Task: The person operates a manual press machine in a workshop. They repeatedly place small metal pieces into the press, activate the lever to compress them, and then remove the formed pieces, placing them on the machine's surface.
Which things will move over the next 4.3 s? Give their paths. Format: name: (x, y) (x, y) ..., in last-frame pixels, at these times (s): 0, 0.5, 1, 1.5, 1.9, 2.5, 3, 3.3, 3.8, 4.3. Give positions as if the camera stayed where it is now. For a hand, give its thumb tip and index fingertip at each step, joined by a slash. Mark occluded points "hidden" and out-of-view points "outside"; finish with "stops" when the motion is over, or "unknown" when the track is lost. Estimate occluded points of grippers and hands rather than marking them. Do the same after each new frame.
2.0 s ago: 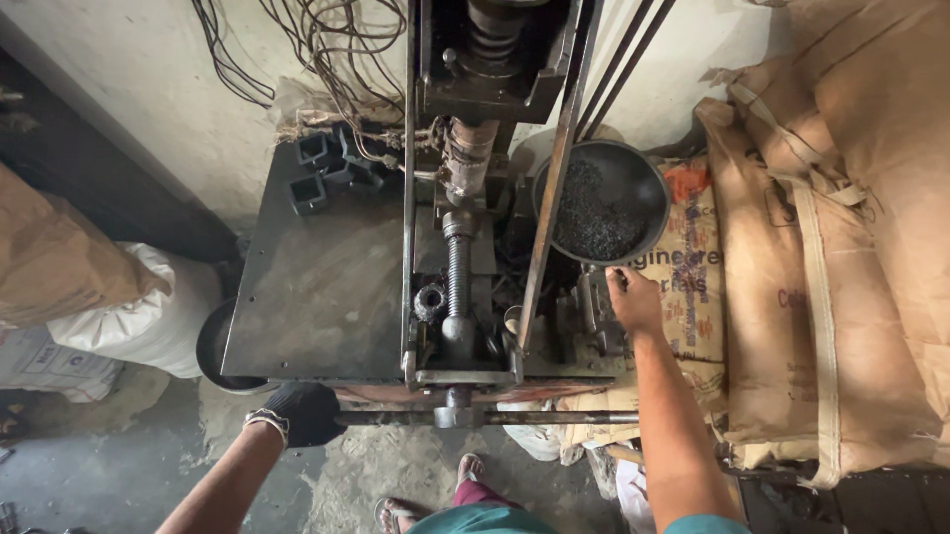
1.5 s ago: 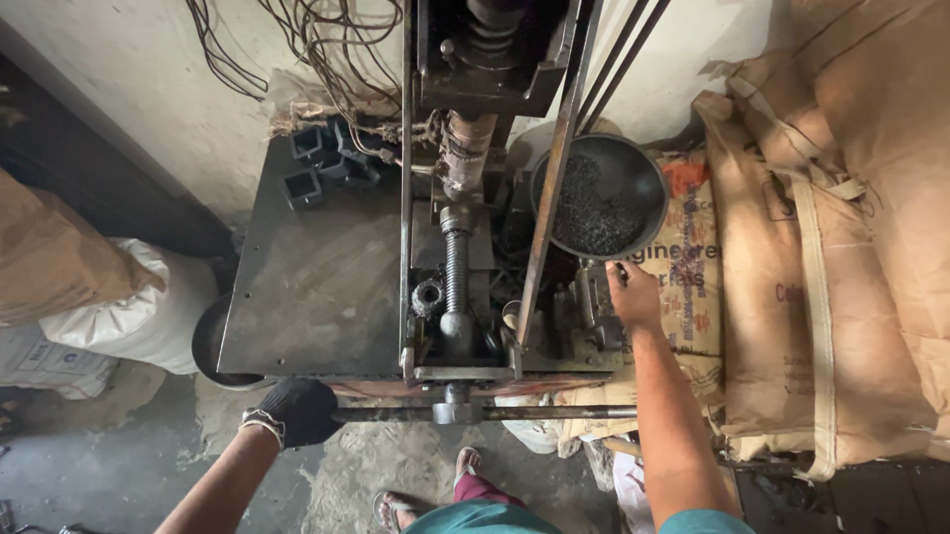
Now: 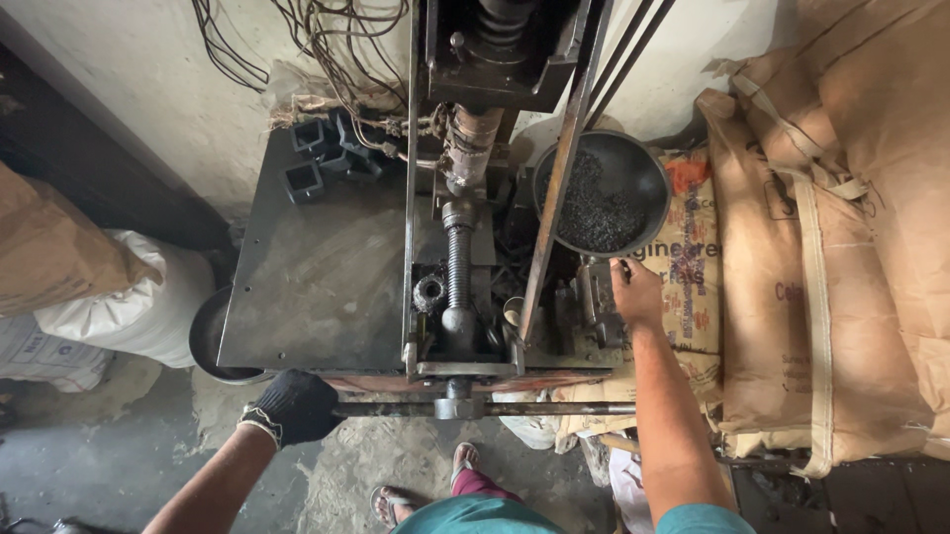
long steel crossbar handle with clamp screw: (459, 408) (459, 408) (459, 408) (460, 409) (459, 405) (459, 405) (459, 415) (462, 401) (463, 389) (461, 398)
small black control lever: (625, 271) (624, 272) (625, 272) (625, 273) (628, 271) (625, 275) (640, 282) (628, 283) (637, 319) (633, 339)
left hand: (332, 415)/(320, 415) (335, 414)/(320, 417) (334, 415)/(322, 417) (335, 416)/(321, 418) (336, 414)/(321, 412) (334, 414)/(325, 411) (334, 423)/(326, 417) (339, 410)/(329, 403) stops
right hand: (614, 259)/(615, 257) (614, 260)/(616, 255) (614, 261)/(615, 257) (615, 261)/(617, 257) (617, 261)/(618, 257) (619, 264)/(616, 259) (639, 265)/(637, 255) (617, 283)/(622, 280) (634, 311)/(632, 306) (638, 326)/(637, 320)

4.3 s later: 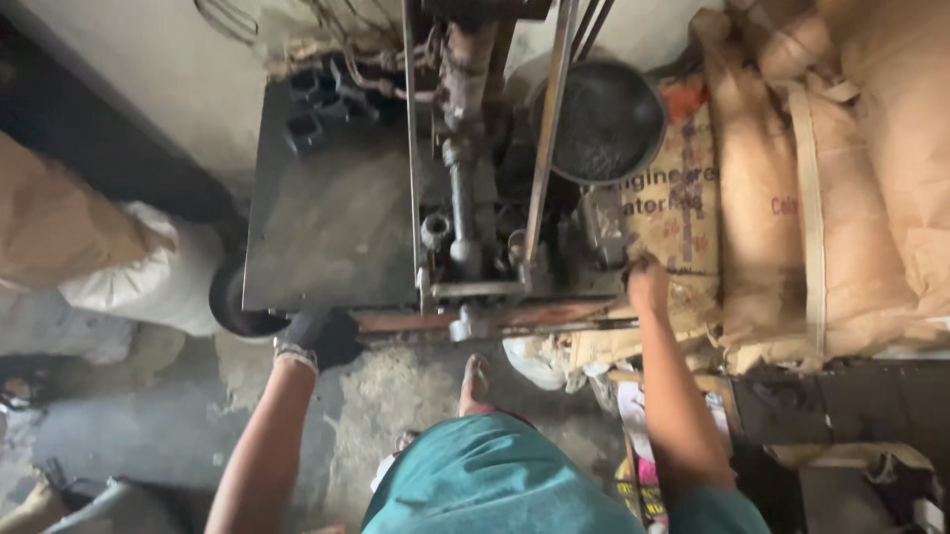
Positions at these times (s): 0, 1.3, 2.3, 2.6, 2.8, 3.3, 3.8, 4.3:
long steel crossbar handle with clamp screw: (472, 329) (482, 336) (479, 351) (481, 347) (483, 347) (487, 347) (477, 336) (478, 330)
small black control lever: (635, 267) (653, 275) hidden hidden hidden hidden hidden hidden
handful of black plastic granules: hidden hidden hidden (614, 134) (610, 136) (655, 124) outside hidden
left hand: (354, 342)/(345, 334) (368, 337)/(357, 335) (373, 347)/(360, 346) (373, 347)/(360, 347) (371, 347)/(361, 348) (374, 345)/(362, 347) (362, 343)/(357, 339) (362, 341)/(357, 330)
right hand: (640, 254)/(638, 249) (657, 264)/(654, 264) (606, 127)/(625, 135) (606, 128)/(617, 136) (604, 127)/(617, 136) (684, 96)/(674, 106) outside outside

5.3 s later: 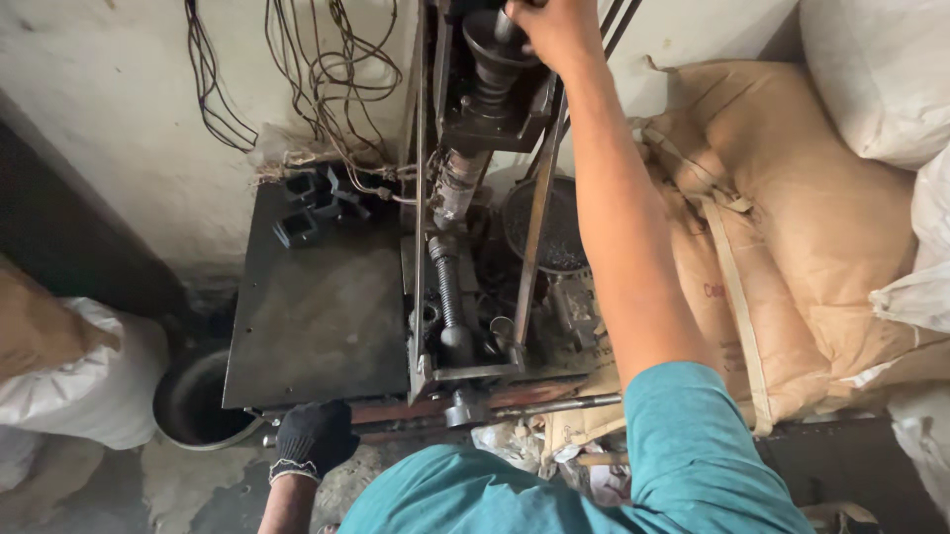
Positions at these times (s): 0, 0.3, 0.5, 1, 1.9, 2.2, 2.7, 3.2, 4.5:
long steel crossbar handle with clamp screw: (466, 412) (461, 408) (459, 413) (463, 428) (488, 437) (489, 441) (483, 420) (481, 426) (514, 442)
small black control lever: hidden hidden hidden (615, 298) (599, 283) (594, 284) (599, 288) (611, 349) (601, 331)
left hand: (352, 435)/(343, 419) (355, 434)/(344, 421) (344, 443)/(340, 423) (342, 438)/(334, 432) (343, 451)/(338, 446) (343, 458)/(337, 451) (346, 449)/(338, 441) (337, 459)/(326, 456) (344, 452)/(327, 459)
right hand: (514, 3)/(520, 1) (505, 12)/(518, 3) (493, 78)/(503, 42) (605, 294)/(610, 292) (598, 283)/(599, 291) (594, 280)/(600, 282) (592, 278)/(598, 279) (616, 335)/(609, 328) (652, 367)/(645, 385)

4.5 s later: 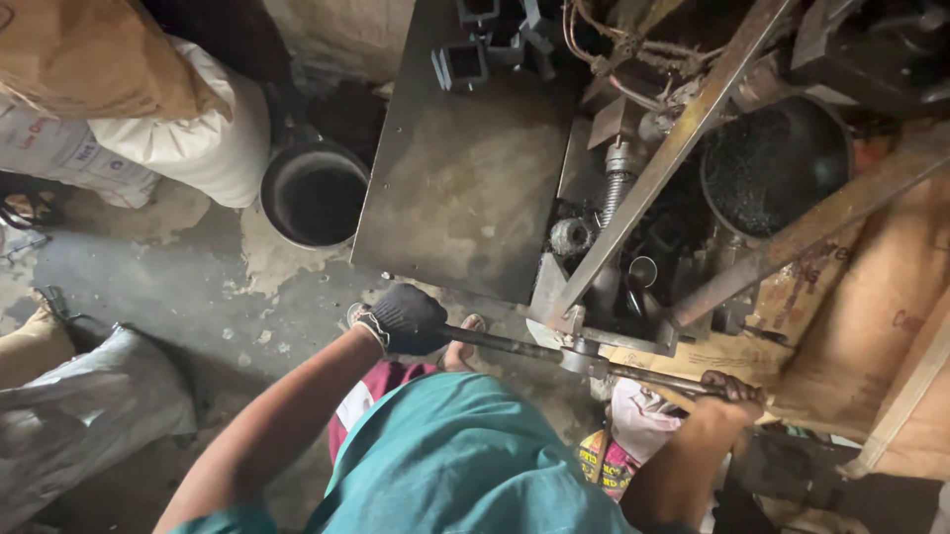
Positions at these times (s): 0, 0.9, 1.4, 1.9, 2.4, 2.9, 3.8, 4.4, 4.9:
long steel crossbar handle with clamp screw: (585, 363) (568, 349) (569, 344) (587, 361) (576, 367) (567, 371) stops
steel mold block with core: (613, 123) (613, 123) (613, 123) (613, 123) (613, 123) (615, 128) (582, 119) (441, 183) (445, 175)
left hand: (444, 335)/(425, 332) (452, 182)/(459, 164) (415, 242)/(421, 236) (423, 264)/(430, 256) (434, 246)/(440, 236) (629, 139)/(609, 80) (588, 130)/(577, 85) (430, 172)/(402, 133) (420, 150)/(418, 130)
right hand: (774, 374)/(758, 390) (574, 342)/(555, 346) (485, 334)/(499, 329) (744, 389)/(720, 378) (799, 477)/(849, 480) (612, 303)/(618, 286) (616, 282)/(618, 283) (433, 213)/(490, 161) (425, 226)/(498, 188)

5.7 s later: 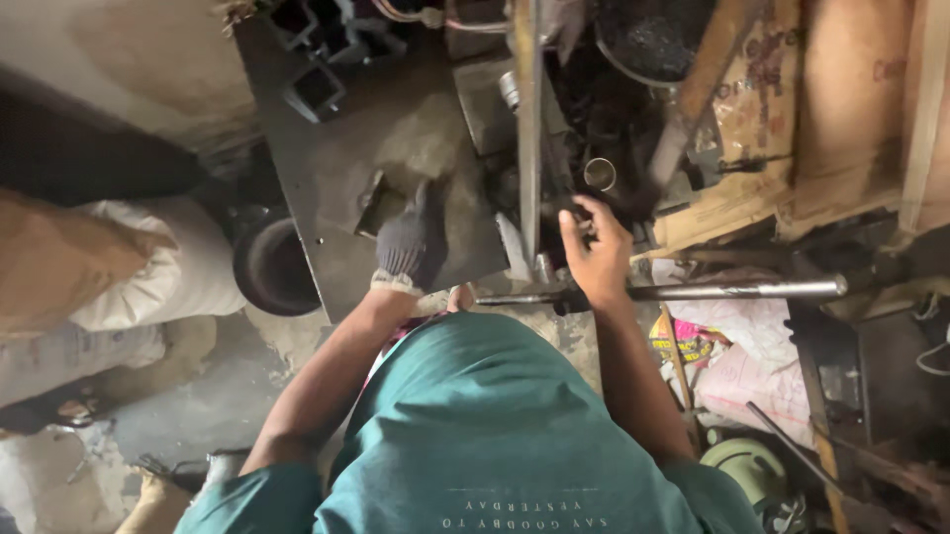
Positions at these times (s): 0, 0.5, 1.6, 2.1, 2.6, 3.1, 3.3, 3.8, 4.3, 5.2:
steel mold block with core: (386, 208) (487, 107) (362, 204) (398, 215) (424, 227) (407, 196) (412, 228) (404, 240) (347, 241) (356, 234)
left hand: (435, 214)/(427, 183) (497, 83)/(499, 60) (386, 217)/(353, 166) (431, 251)/(430, 189) (430, 264)/(445, 200) (429, 244)/(439, 199) (433, 257)/(433, 191) (427, 250)/(423, 203) (350, 276)/(319, 202) (354, 209)/(345, 186)
right hand: (565, 214)/(576, 198) (573, 209)/(580, 202) (569, 215)/(575, 211) (571, 220)/(577, 212) (576, 213)/(582, 207) (569, 215)/(576, 209) (564, 216)/(573, 210) (563, 230)/(564, 221) (421, 239)/(417, 233) (476, 206)/(459, 210)

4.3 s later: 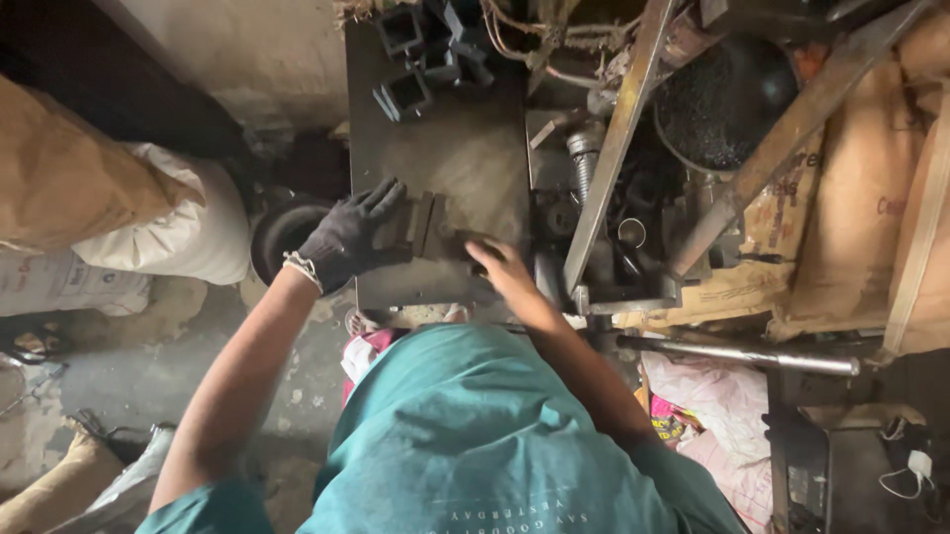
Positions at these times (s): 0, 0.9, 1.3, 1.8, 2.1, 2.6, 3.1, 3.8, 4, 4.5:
black square plastic frame: hidden (496, 226) (515, 229) (479, 213) (428, 115) (429, 83) hidden hidden hidden hidden
left hand: (404, 260)/(396, 184) (430, 198)/(427, 176) (429, 201)/(424, 181) (434, 202)/(424, 183) (429, 202)/(421, 183) (431, 203)/(421, 182) (444, 197)/(438, 175) (579, 156)/(579, 130) (529, 186)/(528, 182) (402, 196)/(391, 182)
right hand: (469, 246)/(464, 240) (526, 230)/(510, 229) (533, 227)/(530, 232) (513, 201)/(497, 206) (438, 144)/(442, 135) (427, 105)/(426, 86) (600, 254)/(602, 240) (604, 266)/(606, 256) (553, 294)/(556, 265) (468, 237)/(470, 231)

